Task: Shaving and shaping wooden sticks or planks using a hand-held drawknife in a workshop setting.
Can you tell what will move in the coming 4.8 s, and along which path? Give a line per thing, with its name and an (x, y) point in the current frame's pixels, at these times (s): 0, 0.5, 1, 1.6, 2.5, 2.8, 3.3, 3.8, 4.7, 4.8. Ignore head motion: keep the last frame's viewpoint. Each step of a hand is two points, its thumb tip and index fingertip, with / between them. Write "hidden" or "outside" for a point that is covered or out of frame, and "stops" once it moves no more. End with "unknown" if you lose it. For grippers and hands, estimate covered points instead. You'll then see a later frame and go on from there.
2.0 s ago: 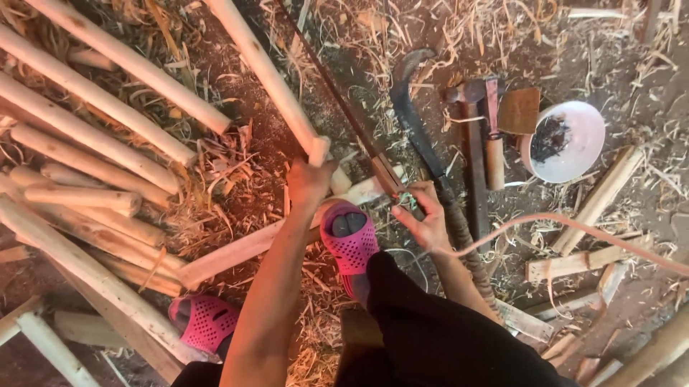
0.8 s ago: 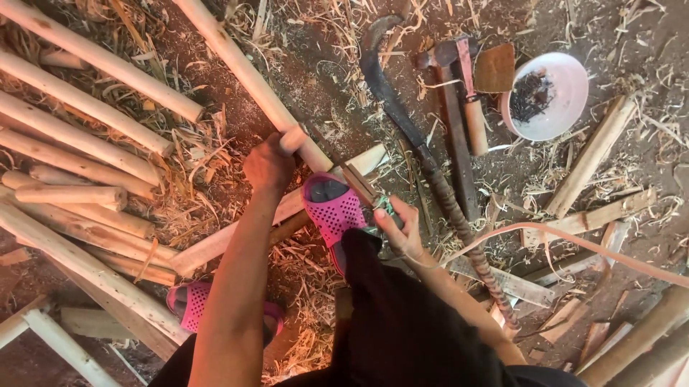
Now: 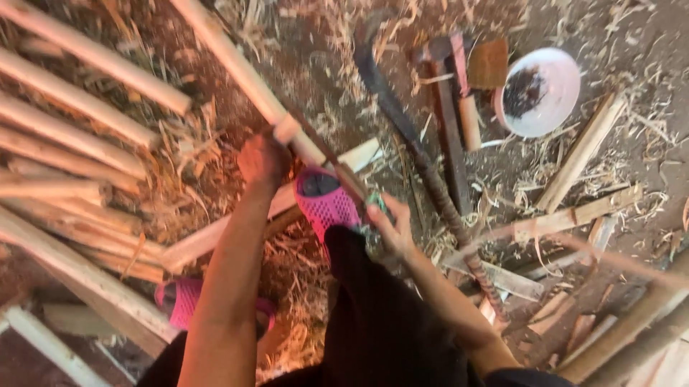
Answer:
hand saw with wooden handle: (307, 129) (286, 113) (310, 139) (284, 104) (311, 137) (293, 105) (307, 112) (301, 118) (286, 103) (298, 117)
right hand: (365, 207)/(363, 221) (351, 199)/(354, 216) (363, 213)/(364, 230) (358, 188)/(357, 210) (373, 206)/(377, 223) (370, 181)/(366, 199) (379, 199)/(372, 214) (369, 199)/(366, 214) (354, 184)/(356, 198) (363, 195)/(364, 210)

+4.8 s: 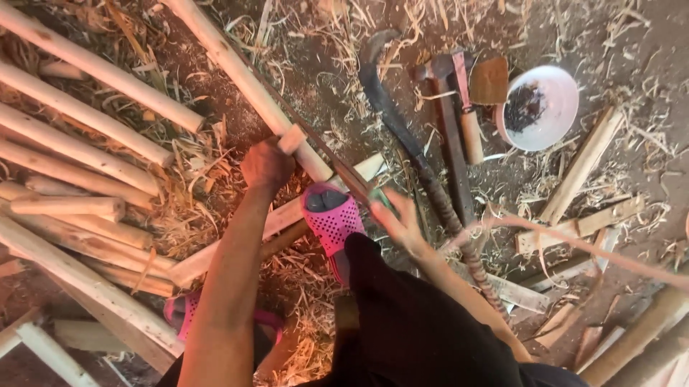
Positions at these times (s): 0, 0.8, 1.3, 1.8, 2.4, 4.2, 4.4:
hand saw with wooden handle: (305, 127) (305, 132) (291, 114) (301, 122) (331, 97) hidden (408, 81)
short peeled wooden peg: (289, 142) (290, 143) (291, 144) (292, 140) (295, 146) (254, 180) (254, 180)
left hand: (288, 156)/(283, 144) (288, 159)/(287, 151) (285, 159)/(285, 149) (281, 156)/(286, 147) (293, 155)/(287, 146) (422, 276)/(442, 283) (372, 283)/(386, 280)
right hand: (368, 201)/(369, 217) (370, 201)/(370, 220) (361, 194)/(361, 211) (364, 204)/(364, 221) (401, 171)/(392, 187) unknown

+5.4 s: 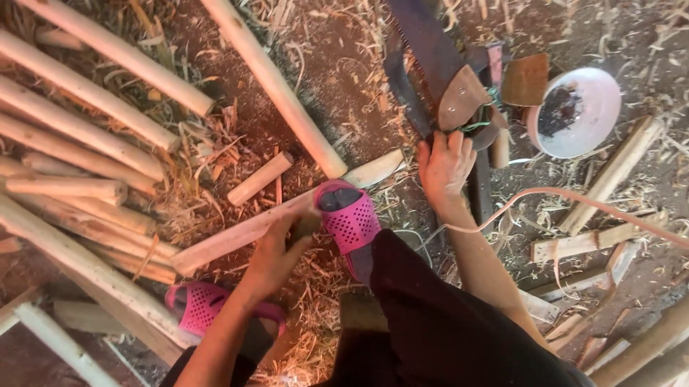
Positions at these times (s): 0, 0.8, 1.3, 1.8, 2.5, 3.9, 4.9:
curved billhook knife: (428, 133) (425, 148) (504, 124) (415, 137) (332, 196) (327, 203) (325, 211)
short stick with bark: (299, 228) (322, 214) (325, 201) (322, 179) (293, 204) (298, 218) (296, 218)
left hand: (314, 241)/(303, 218) (322, 156)/(332, 162) (341, 145)/(331, 144) (356, 173)/(344, 166) (300, 194)/(302, 191) (263, 180)/(298, 184) (291, 158)/(302, 159)
right hand: (418, 145)/(433, 136) (425, 171)/(428, 149) (465, 129)/(459, 128) (406, 160)/(409, 162) (337, 232)/(300, 172) (341, 242)/(325, 152) (344, 253)/(332, 152)

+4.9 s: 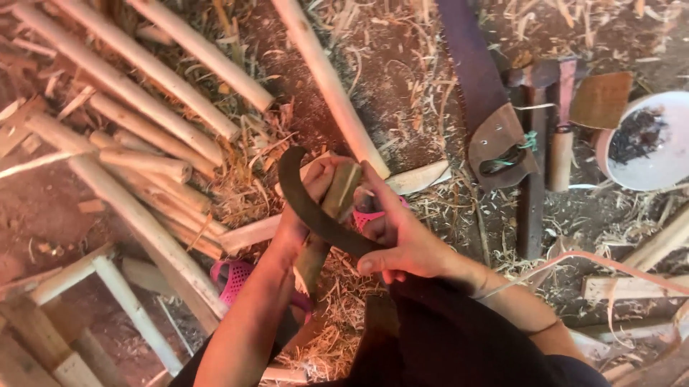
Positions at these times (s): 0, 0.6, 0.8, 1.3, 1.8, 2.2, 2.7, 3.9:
curved billhook knife: (339, 236) (333, 246) (335, 242) (331, 244) (333, 249) (336, 241) (334, 246) (340, 235)
short stick with bark: (325, 224) (298, 301) (290, 304) (320, 251) (307, 315) (321, 264) (311, 311) (320, 258)
left hand: (326, 168)/(337, 169) (302, 225)/(312, 210) (296, 230)/(312, 224) (316, 217)/(332, 209) (308, 246)/(323, 225) (307, 232)/(326, 221) (310, 235)/(327, 219) (327, 210)/(336, 200)
right hand: (360, 273)/(367, 167) (358, 276)/(338, 213) (362, 270)/(335, 221) (360, 281)/(351, 177) (365, 281)/(336, 231) (363, 278)/(351, 185) (364, 279)/(343, 220) (368, 271)/(347, 182)

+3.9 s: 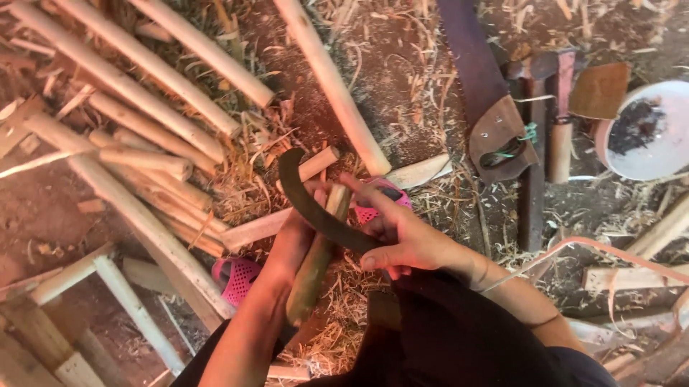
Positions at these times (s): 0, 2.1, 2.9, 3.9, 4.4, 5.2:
curved billhook knife: (338, 232) (330, 243) (336, 243) stops
short stick with bark: (319, 256) (311, 324) (308, 299) (296, 311) (323, 258) (326, 250)
left hand: (324, 208)/(333, 197) (309, 268)/(304, 247) (314, 236)/(326, 221) (298, 234)/(321, 236) (304, 228)/(324, 227) (303, 226)/(322, 217)
right hand: (368, 267)/(344, 179) (363, 277)/(329, 226) (372, 278)/(338, 213) (368, 268)/(337, 221) (372, 276)/(349, 182) (373, 273)/(353, 176)

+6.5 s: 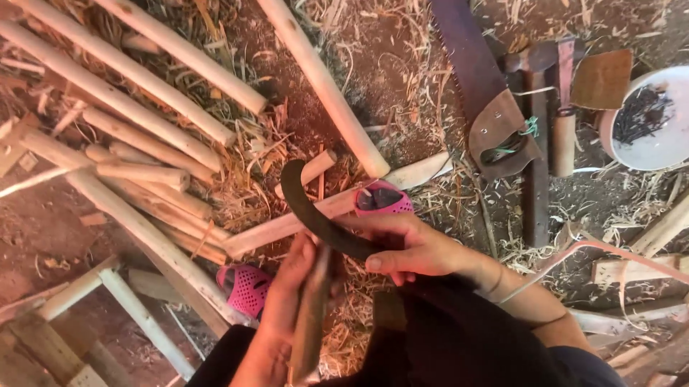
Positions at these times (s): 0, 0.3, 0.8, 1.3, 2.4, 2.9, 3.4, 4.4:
curved billhook knife: (338, 239) (334, 243) (334, 242) (336, 246) (334, 252) (339, 245) stops
short stick with bark: (311, 310) (328, 262) (319, 318) (331, 266) (320, 310) (330, 258) (321, 308) (316, 286)
left hand: (310, 242)/(331, 235) (317, 216)/(340, 215) (315, 252)/(334, 246) (323, 223)/(342, 215) (317, 233)/(328, 232) (316, 222)/(331, 214) (316, 239)/(337, 227) (312, 219)/(332, 213)
right hand: (372, 269)/(339, 224) (369, 280)/(344, 182) (371, 275)/(336, 232) (373, 280)/(346, 187) (374, 286)/(342, 222) (376, 284)/(358, 190) (375, 267)/(341, 220) (378, 274)/(343, 205)

